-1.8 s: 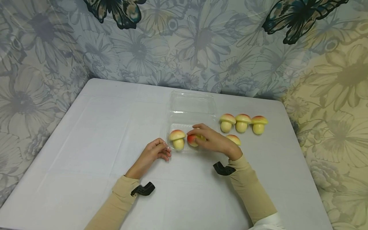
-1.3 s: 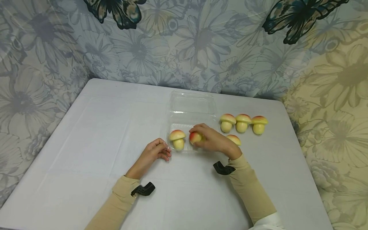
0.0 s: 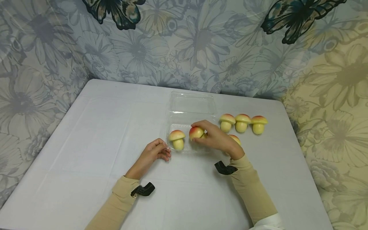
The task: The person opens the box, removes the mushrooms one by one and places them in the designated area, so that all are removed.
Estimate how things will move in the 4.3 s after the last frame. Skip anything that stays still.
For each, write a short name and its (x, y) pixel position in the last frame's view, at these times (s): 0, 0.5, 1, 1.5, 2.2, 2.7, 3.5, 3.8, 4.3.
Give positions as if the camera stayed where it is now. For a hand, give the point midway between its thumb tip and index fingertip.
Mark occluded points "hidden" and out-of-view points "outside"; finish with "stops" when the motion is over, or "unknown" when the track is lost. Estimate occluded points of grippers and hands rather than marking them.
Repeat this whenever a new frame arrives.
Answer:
yellow toy mushroom with red cap: (197, 134) (199, 132) (204, 129) (206, 128) (212, 126) (214, 126) (221, 126) (223, 126) (228, 127)
right hand: (198, 134) (200, 132) (204, 128) (206, 127) (211, 125) (215, 124) (222, 123) (225, 124) (229, 124)

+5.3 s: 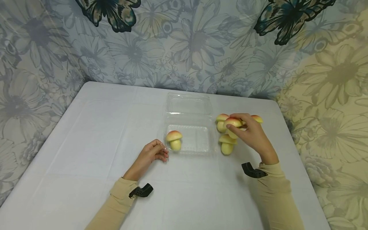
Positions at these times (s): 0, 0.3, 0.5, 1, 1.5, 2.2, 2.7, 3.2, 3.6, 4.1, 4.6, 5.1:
yellow toy mushroom with red cap: (233, 126) (235, 126) (237, 126) (242, 128) (246, 130) (247, 134) (246, 137) (244, 138) stops
right hand: (235, 121) (237, 121) (238, 121) (243, 122) (247, 125) (248, 129) (247, 131) (246, 132) stops

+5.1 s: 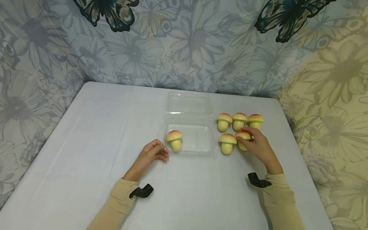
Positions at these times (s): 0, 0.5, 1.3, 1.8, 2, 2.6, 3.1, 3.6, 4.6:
right hand: (245, 133) (245, 133) (246, 127) (243, 117) (242, 115) (233, 109) (227, 106) (219, 105) (198, 108)

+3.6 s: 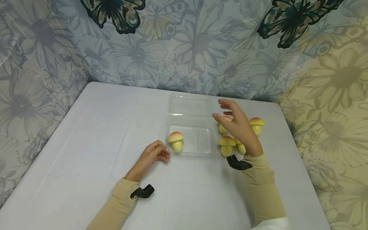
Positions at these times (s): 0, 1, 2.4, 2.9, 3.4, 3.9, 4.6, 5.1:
right hand: (222, 108) (200, 110) (184, 126) (181, 130) (179, 133) (179, 136) stops

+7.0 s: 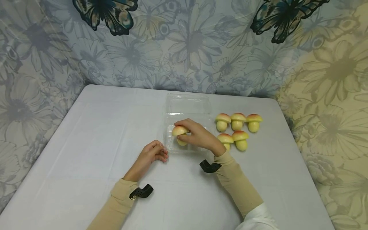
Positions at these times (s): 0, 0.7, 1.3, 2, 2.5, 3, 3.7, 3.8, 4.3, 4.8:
yellow toy mushroom with red cap: (181, 134) (182, 133) (187, 131) (188, 128) (191, 126) (195, 127) (200, 126) (201, 126) (205, 125) (209, 125)
right hand: (181, 132) (183, 130) (187, 128) (189, 125) (192, 123) (196, 123) (202, 122) (203, 122) (206, 122) (210, 121)

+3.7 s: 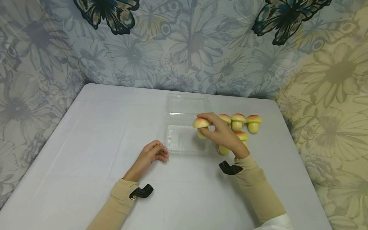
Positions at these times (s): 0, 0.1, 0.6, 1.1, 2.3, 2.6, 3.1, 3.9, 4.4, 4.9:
yellow toy mushroom with red cap: (201, 127) (202, 127) (206, 126) (210, 125) (218, 126) (220, 125) (224, 125) (229, 126) (232, 125) (235, 127)
right hand: (203, 123) (204, 123) (207, 122) (211, 122) (220, 121) (223, 121) (226, 121) (231, 122) (234, 121) (237, 122)

